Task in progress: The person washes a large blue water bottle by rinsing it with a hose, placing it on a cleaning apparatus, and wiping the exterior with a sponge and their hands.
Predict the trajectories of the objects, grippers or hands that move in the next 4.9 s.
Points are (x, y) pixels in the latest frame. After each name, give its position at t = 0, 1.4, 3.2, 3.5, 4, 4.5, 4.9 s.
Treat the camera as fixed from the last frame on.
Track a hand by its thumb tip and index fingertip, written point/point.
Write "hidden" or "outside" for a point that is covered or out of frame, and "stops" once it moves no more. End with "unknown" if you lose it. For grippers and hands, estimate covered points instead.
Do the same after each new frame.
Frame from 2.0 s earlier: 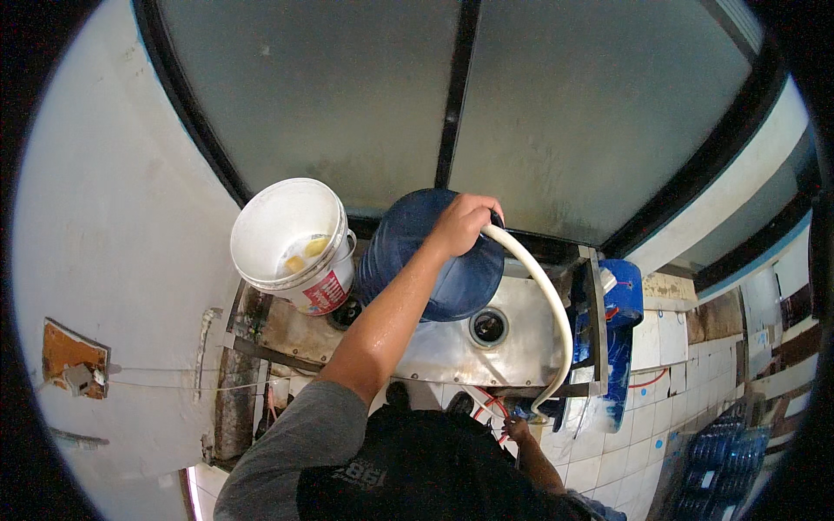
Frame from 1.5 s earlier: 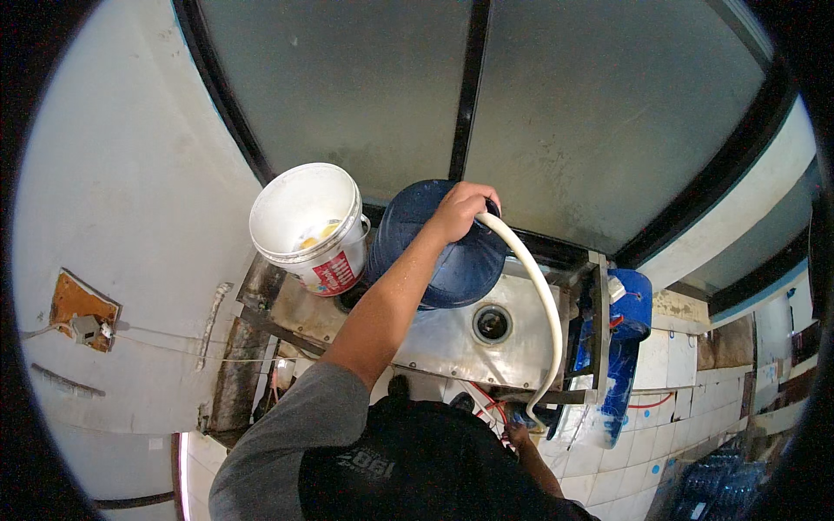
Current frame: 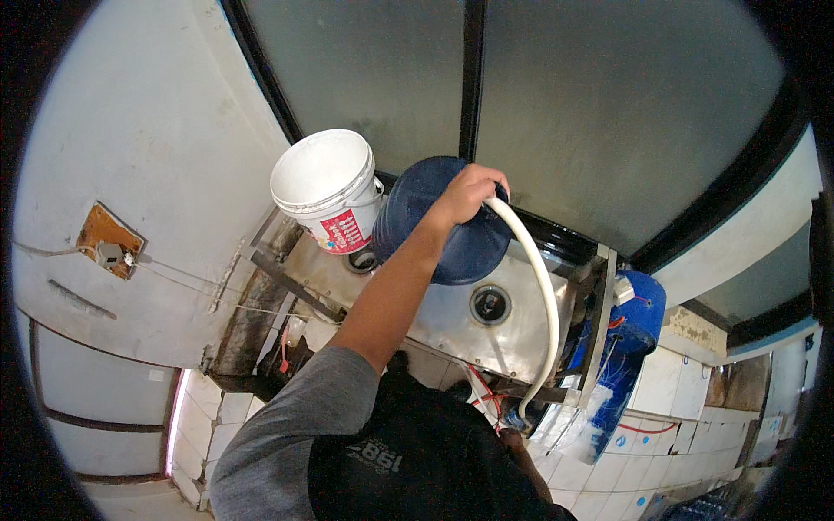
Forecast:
large blue water bottle: (440, 224) (422, 205) (458, 212) (458, 207) (441, 207) (401, 217) (395, 227)
white hose: (545, 284) (510, 271) (569, 300) (544, 335) stops
left hand: (494, 194)/(503, 194) (472, 176)/(486, 183) (436, 146)/(449, 167) (433, 149)/(447, 169) (446, 168)/(447, 172) (467, 214)/(456, 171) (210, 215)/(216, 216)
right hand: (500, 428)/(497, 431) (508, 370)/(524, 363) (560, 318)/(570, 306) (554, 284)/(557, 278) (524, 303)/(536, 292) (447, 234)/(494, 184) (443, 175)/(459, 156)

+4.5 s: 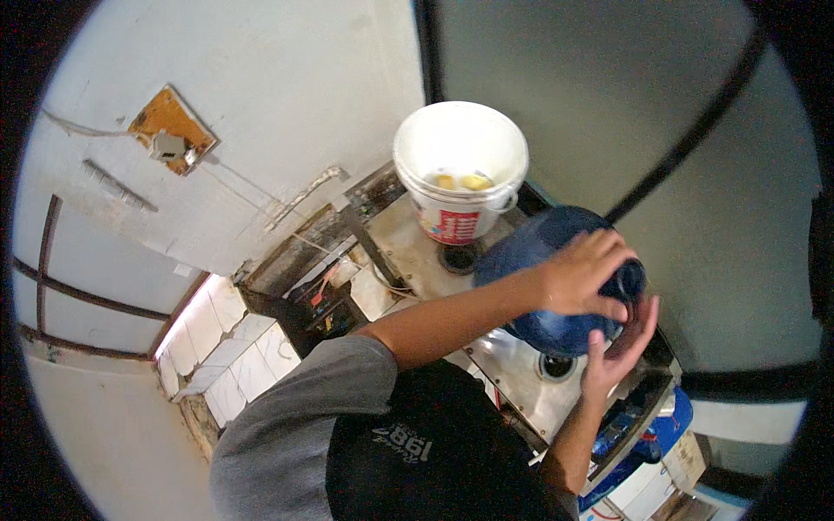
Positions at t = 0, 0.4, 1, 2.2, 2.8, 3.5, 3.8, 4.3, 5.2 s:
large blue water bottle: (554, 277) (530, 268) (542, 270) (536, 498) outside outside outside (432, 518) (507, 508)
left hand: (623, 320)/(629, 261) (311, 144)/(317, 146) (377, 231)/(379, 229) (518, 504)/(580, 503) outside outside (481, 514)/(477, 498) (499, 497)/(495, 488) (565, 479)/(569, 460)
right hand: (593, 326)/(655, 298) (613, 255)/(639, 245) (636, 240)/(649, 238) (538, 509)/(580, 516) outside outside outside outside outside

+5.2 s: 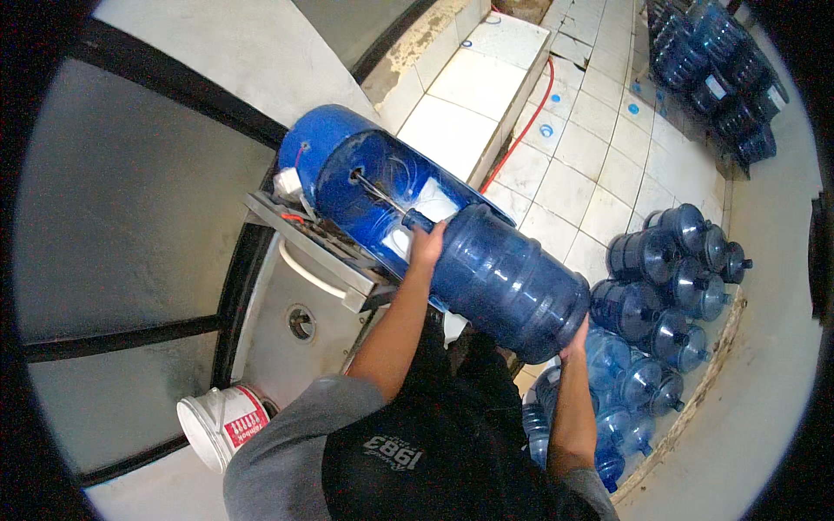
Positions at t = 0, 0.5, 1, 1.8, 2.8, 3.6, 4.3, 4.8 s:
large blue water bottle: (506, 283) (472, 251) (445, 237) (439, 234) (449, 238) stops
left hand: (446, 225)/(430, 224) (312, 163)/(313, 153) (284, 185)/(282, 176) (411, 176)/(408, 158) (419, 174)/(406, 165) (423, 171)/(416, 160) (419, 180)/(414, 161) (423, 169)/(418, 160)
right hand: (585, 302)/(564, 293) (556, 281)/(535, 273) (497, 284)/(483, 278) (504, 286)/(495, 292) (524, 231)/(517, 242) (522, 236)/(518, 246) (488, 275)/(533, 267) (521, 227)/(511, 236)

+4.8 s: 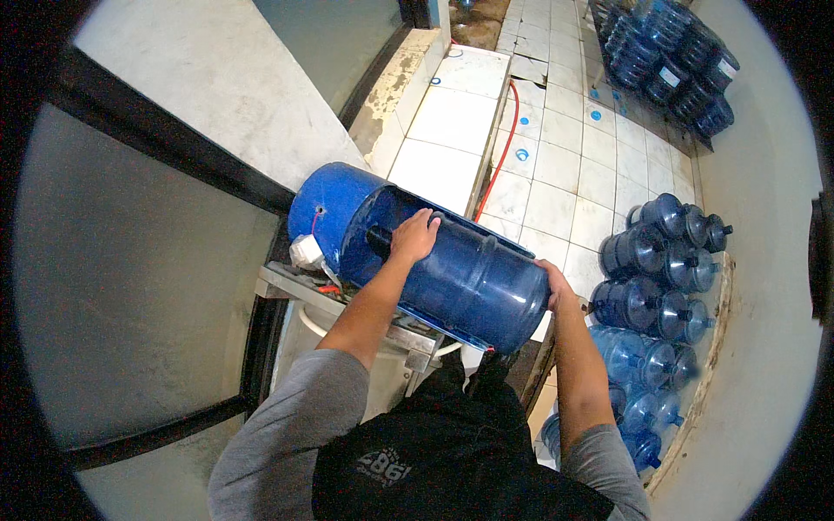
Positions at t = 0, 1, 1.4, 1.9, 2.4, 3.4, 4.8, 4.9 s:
large blue water bottle: (469, 280) (471, 281) (470, 284) (469, 280) (470, 281) (531, 315) (450, 440) (429, 448)
left hand: (436, 219)/(427, 209) (436, 233)/(422, 212) (435, 220)/(427, 210) (382, 225)/(378, 222) (303, 263)/(302, 241) (504, 254)/(472, 257) (390, 448)/(398, 427) (383, 460)/(391, 438)
right hand: (536, 257)/(527, 266) (532, 286)/(547, 285) (531, 258)/(527, 271) (530, 309)/(553, 297) (506, 348)/(546, 322) unknown

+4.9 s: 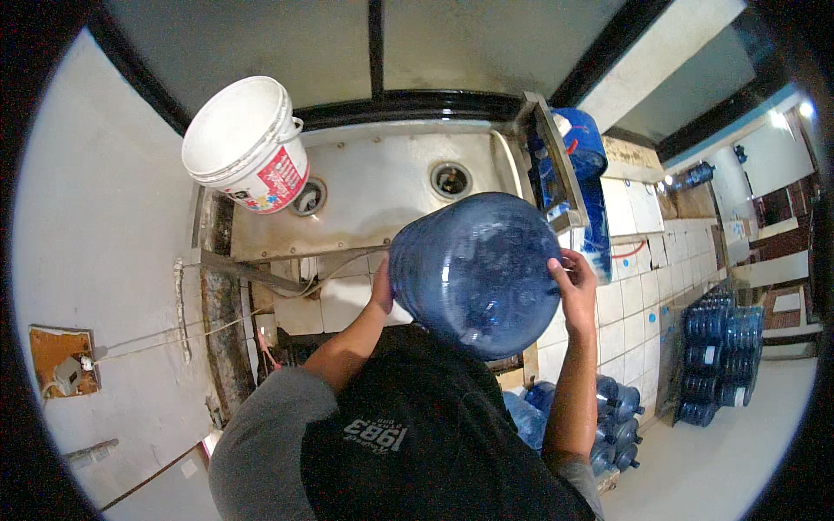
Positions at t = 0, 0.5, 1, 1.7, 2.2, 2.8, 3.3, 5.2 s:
large blue water bottle: (476, 275) (363, 239) (443, 170) (498, 114) (454, 136) (472, 130) stops
right hand: (550, 261)/(557, 252) (452, 222)/(449, 184) (566, 165)/(541, 155) (583, 100)/(576, 88) (527, 106)/(531, 85) (546, 155)/(551, 167) (557, 164)/(549, 168) (479, 132)/(476, 138)

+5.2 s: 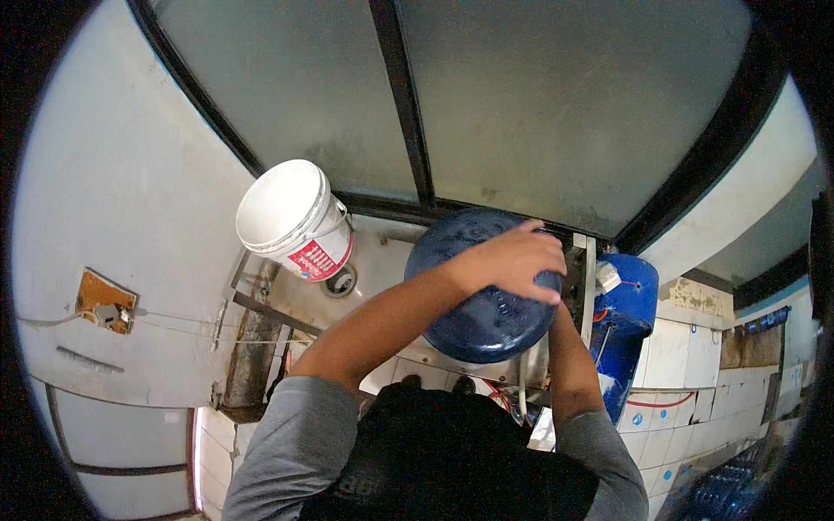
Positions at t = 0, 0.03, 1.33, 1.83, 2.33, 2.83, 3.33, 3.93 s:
white hose: (524, 371) (519, 376) (491, 344) (434, 286) (281, 291) (267, 287) (310, 292) (435, 360)
left hand: (556, 292)/(559, 260) (554, 303)/(563, 271) (425, 287)/(428, 266) (265, 329)/(271, 331) (276, 305)/(273, 300) (291, 294)/(288, 297) (238, 264)/(244, 267) (385, 247)/(392, 239)
right hand: (530, 261)/(527, 265) (532, 262)/(528, 267) (510, 394)/(513, 394) (523, 343)/(515, 342) (396, 329)/(402, 332) (333, 321)/(339, 325) (360, 340)/(373, 343) (453, 401)/(469, 386)

